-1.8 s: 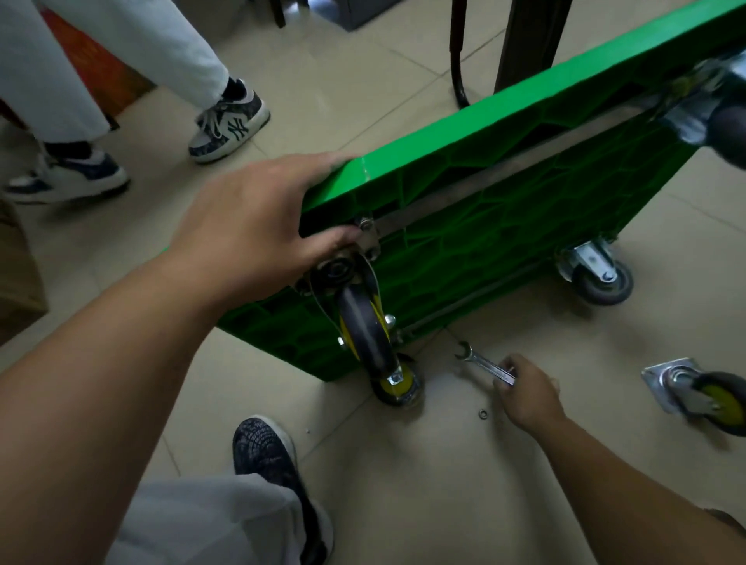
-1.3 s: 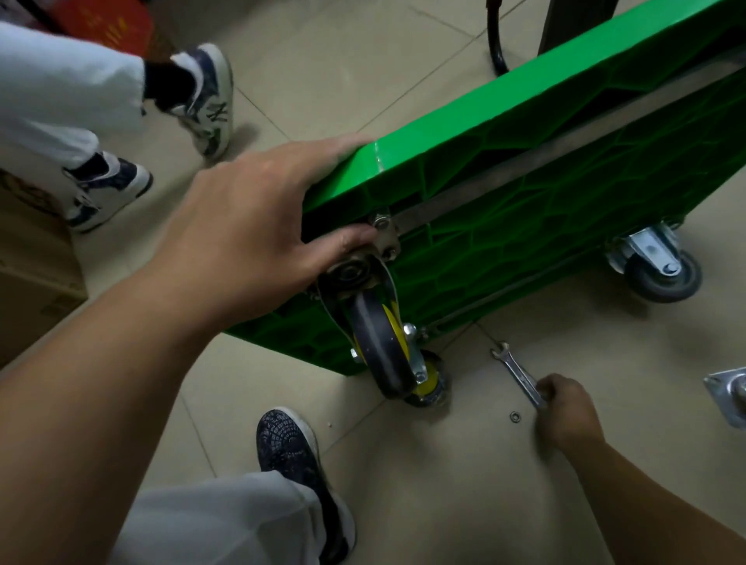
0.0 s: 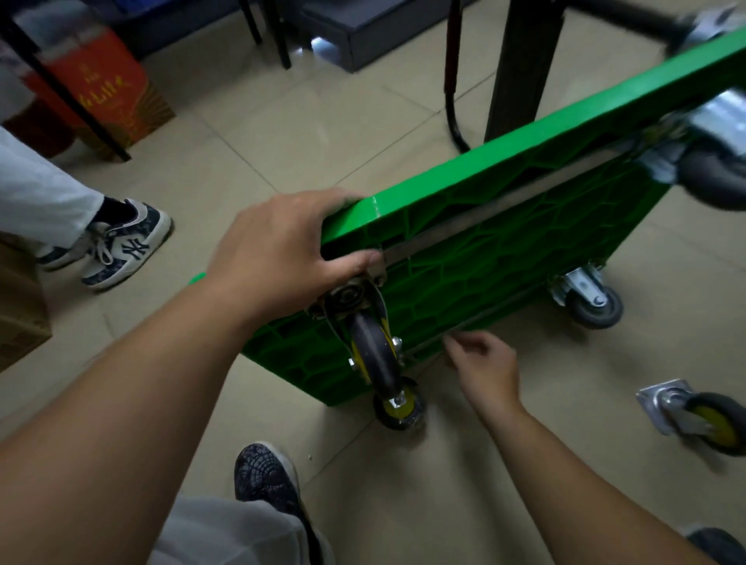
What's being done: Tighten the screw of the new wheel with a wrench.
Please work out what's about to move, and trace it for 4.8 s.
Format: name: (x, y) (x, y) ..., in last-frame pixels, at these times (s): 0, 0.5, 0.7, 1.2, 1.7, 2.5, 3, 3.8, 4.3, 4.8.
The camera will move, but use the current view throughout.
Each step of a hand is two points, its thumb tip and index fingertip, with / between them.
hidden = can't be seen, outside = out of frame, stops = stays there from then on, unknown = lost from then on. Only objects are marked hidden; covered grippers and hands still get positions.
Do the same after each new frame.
small metal nut: (448, 335) (391, 290) (386, 285) (381, 278) (381, 276) (380, 278) (384, 276) (382, 276) (385, 283) (386, 282)
left hand: (380, 251)/(371, 197) (345, 254)/(350, 203) stops
right hand: (446, 341)/(453, 342) (384, 298)/(397, 288) (377, 290)/(390, 286) (379, 285)/(388, 285) (381, 279)/(388, 289) (377, 282)/(386, 293) (386, 279)/(388, 295) (384, 279)/(385, 290) (391, 287)/(382, 299) (411, 298)/(396, 289)

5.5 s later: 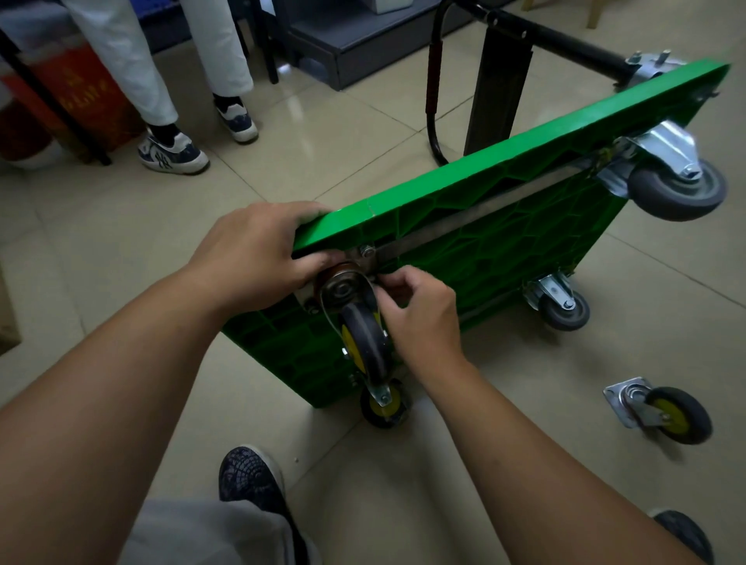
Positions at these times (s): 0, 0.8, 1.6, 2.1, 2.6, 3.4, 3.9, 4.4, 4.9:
silver open-end wrench: hidden (453, 376) (462, 434) (480, 284) (434, 253) (428, 273) (429, 274) (422, 274) (377, 324)
left hand: (340, 250)/(343, 211) (346, 251)/(341, 214) (361, 250)/(347, 220) (357, 270)/(346, 238) (345, 245)/(339, 208) stops
right hand: (374, 286)/(379, 290) (450, 356)/(462, 347) (465, 447)/(467, 453) (485, 285)/(519, 287) (426, 252)/(465, 255) (425, 267)/(463, 278) (427, 271)/(466, 284) (416, 271)/(457, 285) (364, 318)/(364, 360)

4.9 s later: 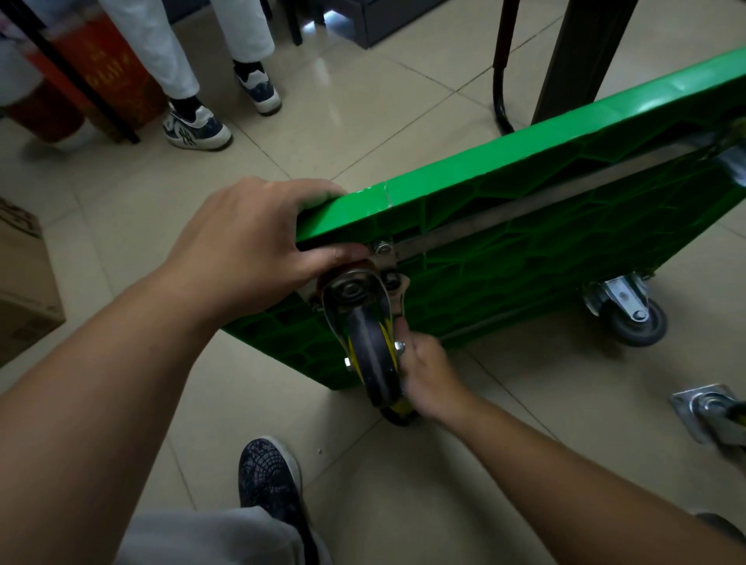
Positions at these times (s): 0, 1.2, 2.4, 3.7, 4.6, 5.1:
silver open-end wrench: (402, 326) (434, 251) (439, 357) (399, 325) (453, 245) (456, 245)
right hand: (387, 319)/(386, 367) (465, 239)/(481, 242) (435, 346)/(477, 351) (379, 320)/(362, 343) (435, 253)/(487, 249) (434, 255)/(491, 247)

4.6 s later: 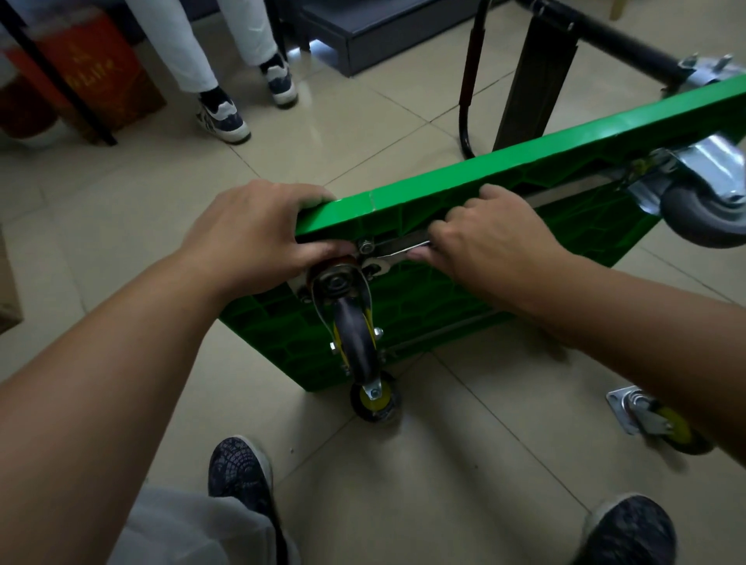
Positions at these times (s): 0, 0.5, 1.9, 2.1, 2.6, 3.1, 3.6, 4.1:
silver open-end wrench: (422, 245) (424, 245) (431, 280) (424, 250) (416, 278) (377, 325) (426, 261) (418, 275)
right hand: (407, 250)/(449, 250) (406, 251)/(452, 248) (431, 279)/(456, 284) (415, 249)/(435, 239) (416, 280)/(441, 294) (362, 335)/(359, 364) (413, 258)/(457, 269) (407, 274)/(441, 287)

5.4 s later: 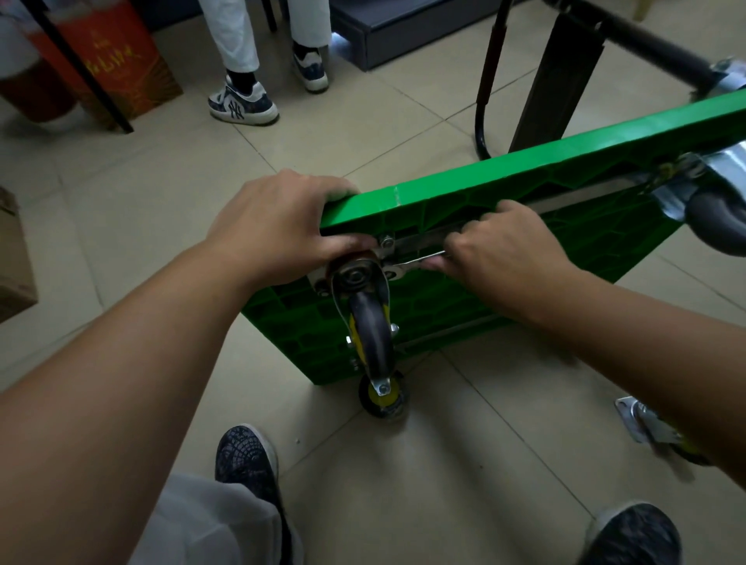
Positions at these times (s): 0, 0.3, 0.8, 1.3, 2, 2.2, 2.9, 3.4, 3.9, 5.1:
silver open-end wrench: (438, 255) (434, 274) (439, 265) (444, 255) (415, 286) (419, 280) (436, 254) (429, 288) (444, 307) (447, 229)
right hand: (420, 259)/(462, 261) (423, 275)/(456, 293) (386, 349)/(417, 385) (421, 255)/(482, 263) (412, 288)/(436, 320) (364, 338)/(363, 363) (412, 257)/(460, 260) (419, 285)/(445, 313) (429, 303)/(453, 334) (428, 229)/(483, 238)

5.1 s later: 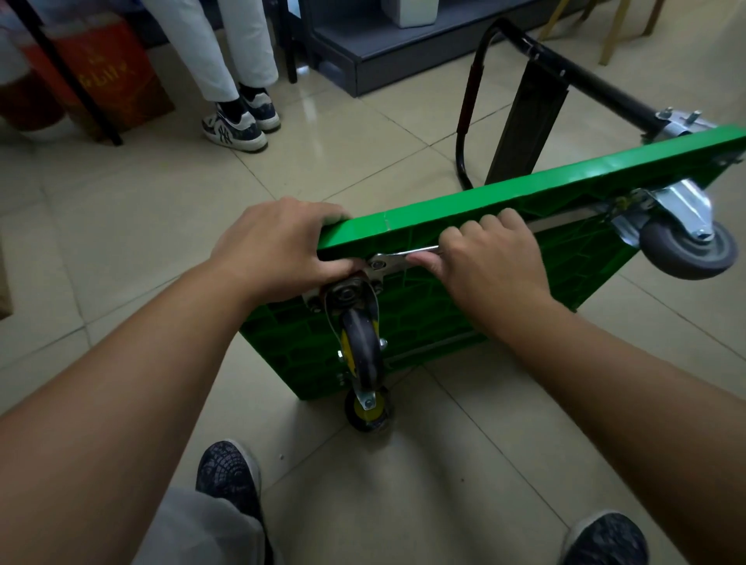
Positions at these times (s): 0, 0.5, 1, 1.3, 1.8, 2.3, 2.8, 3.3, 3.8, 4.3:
silver open-end wrench: (431, 249) (431, 266) (430, 273) (454, 298) (427, 277) (424, 277) (420, 303) (450, 289) (430, 267) (392, 239)
left hand: (359, 258)/(359, 219) (355, 258)/(358, 220) (356, 259)/(360, 219) (357, 258)/(358, 217) (357, 258)/(360, 218) (357, 256)/(359, 219) (359, 260)/(359, 227) (359, 260)/(360, 225) (361, 259)/(359, 222) (299, 247)/(304, 215)
right hand: (414, 250)/(464, 258) (413, 258)/(444, 281) (417, 268)/(441, 295) (439, 291)/(479, 312) (407, 282)/(453, 285) (408, 274)/(454, 277) (406, 293)/(426, 315) (432, 283)/(473, 302) (409, 270)/(466, 260) (361, 242)/(442, 233)

